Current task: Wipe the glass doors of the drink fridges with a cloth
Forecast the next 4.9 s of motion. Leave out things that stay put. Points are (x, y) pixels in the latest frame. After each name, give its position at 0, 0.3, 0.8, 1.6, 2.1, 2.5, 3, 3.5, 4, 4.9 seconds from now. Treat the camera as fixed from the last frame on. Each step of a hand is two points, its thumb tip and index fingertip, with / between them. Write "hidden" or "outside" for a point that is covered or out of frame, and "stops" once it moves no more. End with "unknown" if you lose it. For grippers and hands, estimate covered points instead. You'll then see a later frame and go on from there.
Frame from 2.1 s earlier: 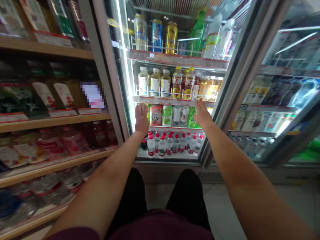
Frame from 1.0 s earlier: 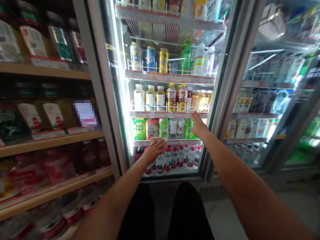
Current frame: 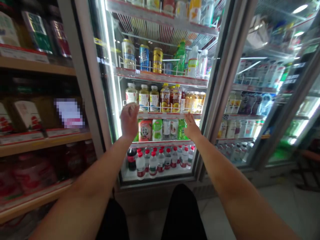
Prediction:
beige cleaning cloth: (131, 109) (156, 130) (149, 133) (137, 118) (142, 120) (151, 128) (133, 113) (123, 107) (127, 105) (126, 135)
left hand: (139, 116)/(140, 107) (153, 136)/(162, 133) (145, 138)/(156, 133) (132, 128)/(143, 116) (139, 130)/(149, 124) (144, 138)/(156, 129) (139, 124)/(141, 113) (135, 117)/(131, 105) (135, 116)/(134, 107) (134, 143)/(133, 133)

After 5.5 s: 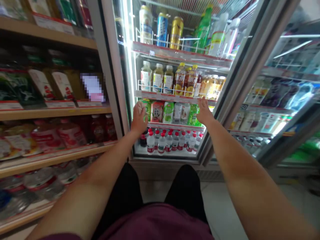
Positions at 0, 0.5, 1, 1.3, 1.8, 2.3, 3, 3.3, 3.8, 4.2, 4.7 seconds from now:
beige cleaning cloth: (139, 108) (142, 110) (147, 112) (150, 112) (148, 111) (147, 109) (178, 116) (190, 109) (187, 106) (181, 118) (176, 123)
left hand: (147, 117)/(146, 107) (149, 119)/(148, 108) (153, 120)/(152, 109) (156, 123)/(157, 112) (154, 121)/(154, 111) (157, 117)/(154, 107) (168, 118)/(169, 108) (150, 112)/(149, 103) (148, 115)/(148, 106) stops
right hand: (198, 114)/(199, 98) (198, 115)/(199, 98) (200, 114)/(199, 97) (200, 114)/(199, 97) (198, 114)/(199, 97) (192, 115)/(189, 104) (182, 118)/(179, 112) (189, 115)/(188, 107) (183, 113)/(184, 103) (178, 123)/(175, 118) (176, 127)/(171, 123)

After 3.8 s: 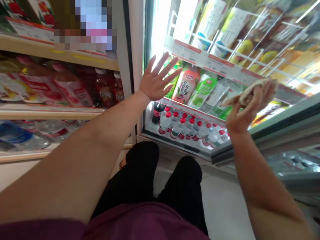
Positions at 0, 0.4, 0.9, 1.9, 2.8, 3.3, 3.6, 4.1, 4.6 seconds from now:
beige cleaning cloth: (255, 93) (224, 108) (213, 115) (229, 96) (204, 100) (222, 93) (195, 101) (189, 92) (219, 90)
right hand: (236, 103)/(252, 85) (215, 114)/(211, 105) (210, 121)/(205, 111) (218, 108)/(216, 93) (202, 112)/(194, 100) (213, 107)/(211, 90) (197, 111)/(186, 100) (189, 105)/(178, 94) (210, 106)/(206, 90)

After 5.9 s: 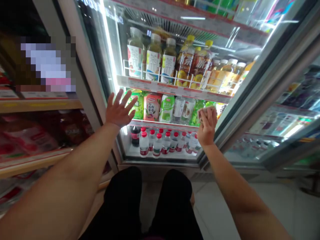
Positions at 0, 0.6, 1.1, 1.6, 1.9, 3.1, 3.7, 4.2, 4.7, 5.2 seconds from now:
beige cleaning cloth: (207, 114) (206, 125) (207, 129) (209, 131) (211, 129) (170, 137) (158, 133) (156, 129) (151, 129) (154, 139)
left hand: (135, 111)/(137, 98) (136, 111)/(138, 98) (136, 111)/(138, 99) (136, 111)/(137, 99) (136, 111)/(138, 99) (137, 111)/(135, 100) (136, 111)/(138, 100) (136, 111)/(138, 100) (137, 112)/(137, 101) (144, 124)/(142, 110)
right hand: (202, 124)/(199, 113) (204, 129)/(202, 120) (204, 132)/(206, 125) (207, 135)/(210, 126) (208, 133)/(211, 124) (172, 141)/(163, 135) (160, 140)/(151, 136) (159, 136)/(149, 131) (155, 136)/(145, 132) (154, 144)/(148, 142)

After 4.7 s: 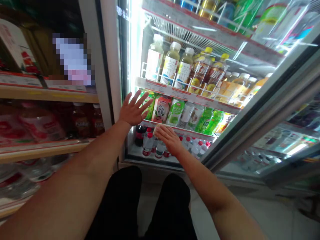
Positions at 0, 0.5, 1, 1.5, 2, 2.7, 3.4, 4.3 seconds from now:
beige cleaning cloth: (160, 131) (161, 141) (166, 136) (139, 113) (145, 110) (140, 118) (135, 126) (138, 120)
left hand: (149, 112)/(150, 102) (154, 125)/(154, 112) (167, 140)/(165, 130) (141, 119)/(141, 111) (155, 122)/(153, 109) (150, 129)/(144, 116) (147, 134)/(138, 124) (149, 129)/(142, 117)
right hand: (162, 138)/(154, 133) (160, 146)/(154, 143) (169, 143)/(167, 130) (249, 127)/(269, 117) (228, 120)/(240, 114) (230, 117)/(242, 115) (232, 113)/(243, 115) (231, 113)/(242, 116)

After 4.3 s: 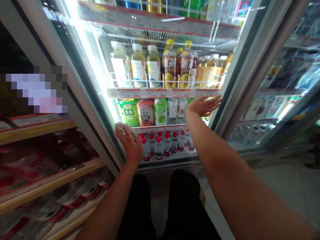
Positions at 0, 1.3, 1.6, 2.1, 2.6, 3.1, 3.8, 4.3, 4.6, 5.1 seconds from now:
beige cleaning cloth: (122, 131) (146, 126) (145, 124) (143, 121) (139, 121) (139, 123) (129, 119) (134, 119) (145, 127) (146, 128)
left hand: (137, 136)/(126, 126) (155, 135)/(152, 124) (152, 133)/(154, 122) (146, 131)/(152, 120) (144, 130)/(147, 119) (142, 132)/(146, 122) (134, 128)/(139, 117) (138, 129)/(143, 118) (147, 135)/(154, 126) (148, 137)/(154, 127)

